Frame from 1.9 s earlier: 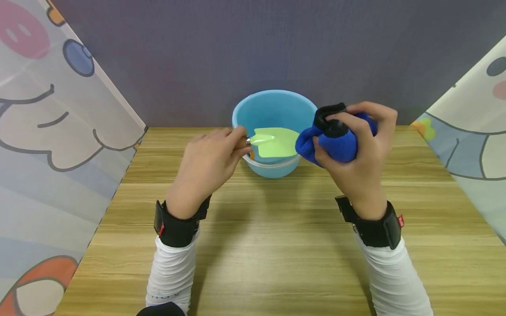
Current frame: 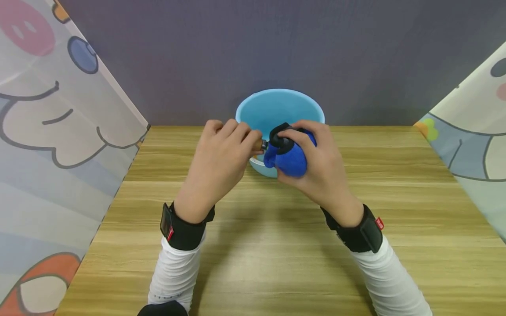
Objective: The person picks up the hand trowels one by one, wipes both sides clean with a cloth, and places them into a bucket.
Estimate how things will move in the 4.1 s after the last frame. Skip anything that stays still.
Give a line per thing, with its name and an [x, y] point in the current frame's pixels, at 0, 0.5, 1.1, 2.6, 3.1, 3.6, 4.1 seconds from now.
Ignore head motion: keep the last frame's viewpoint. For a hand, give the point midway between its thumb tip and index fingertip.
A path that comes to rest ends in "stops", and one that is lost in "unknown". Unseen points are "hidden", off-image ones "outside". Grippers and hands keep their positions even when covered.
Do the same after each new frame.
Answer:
green hand trowel with wooden handle: [264, 145] [265, 143] [264, 142] [260, 138] [258, 136] [255, 134] [253, 131]
blue cloth with black trim: [289, 152] [289, 151] [290, 149] [299, 142] [303, 141] [305, 138] [311, 136]
left hand: [256, 142] [256, 141] [254, 138] [249, 133] [246, 132] [243, 130] [242, 127]
right hand: [280, 151] [282, 150] [284, 148] [294, 141] [298, 139] [300, 136] [305, 133]

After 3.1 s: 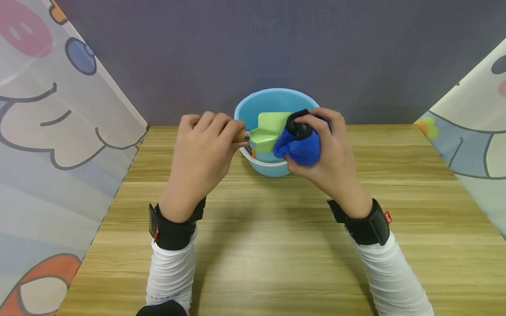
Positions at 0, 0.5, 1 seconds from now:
blue cloth with black trim: [300, 140] [303, 137] [309, 135]

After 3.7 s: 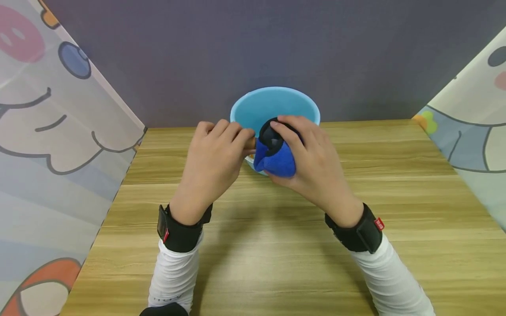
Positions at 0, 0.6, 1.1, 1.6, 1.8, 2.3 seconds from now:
green hand trowel with wooden handle: hidden [258, 141] [257, 140] [256, 139] [254, 139] [248, 137]
blue cloth with black trim: [276, 150] [281, 147] [282, 146] [285, 144] [287, 143] [290, 141]
left hand: [250, 138] [247, 138] [245, 139] [244, 138] [242, 137] [236, 134]
right hand: [270, 148] [275, 144] [277, 142] [279, 141] [282, 140] [286, 137]

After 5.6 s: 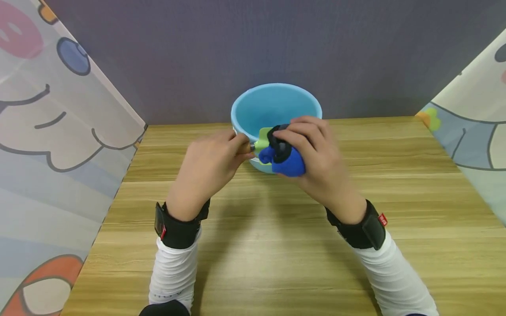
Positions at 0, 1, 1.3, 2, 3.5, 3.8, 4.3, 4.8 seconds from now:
blue cloth with black trim: [285, 154] [276, 155] [276, 155] [274, 152] [281, 148] [284, 148] [288, 144] [294, 142]
right hand: [277, 149] [272, 159] [271, 158] [271, 153] [277, 147] [280, 146] [285, 144] [291, 139]

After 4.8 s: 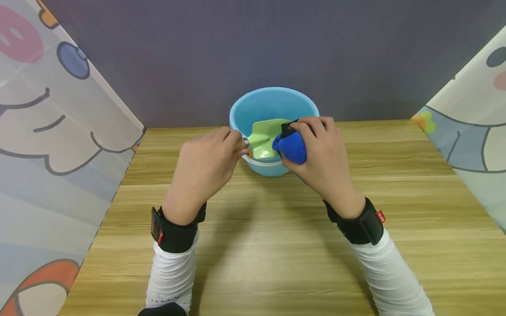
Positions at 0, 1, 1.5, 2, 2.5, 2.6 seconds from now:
green hand trowel with wooden handle: [253, 141] [249, 139] [249, 119] [269, 135] hidden hidden
blue cloth with black trim: [292, 144] [307, 140] [322, 133] [329, 131] stops
left hand: [240, 148] [238, 144] [238, 125] [264, 127] [272, 130] [270, 130]
right hand: [288, 141] [305, 131] [321, 123] [330, 118] [325, 119] [329, 118]

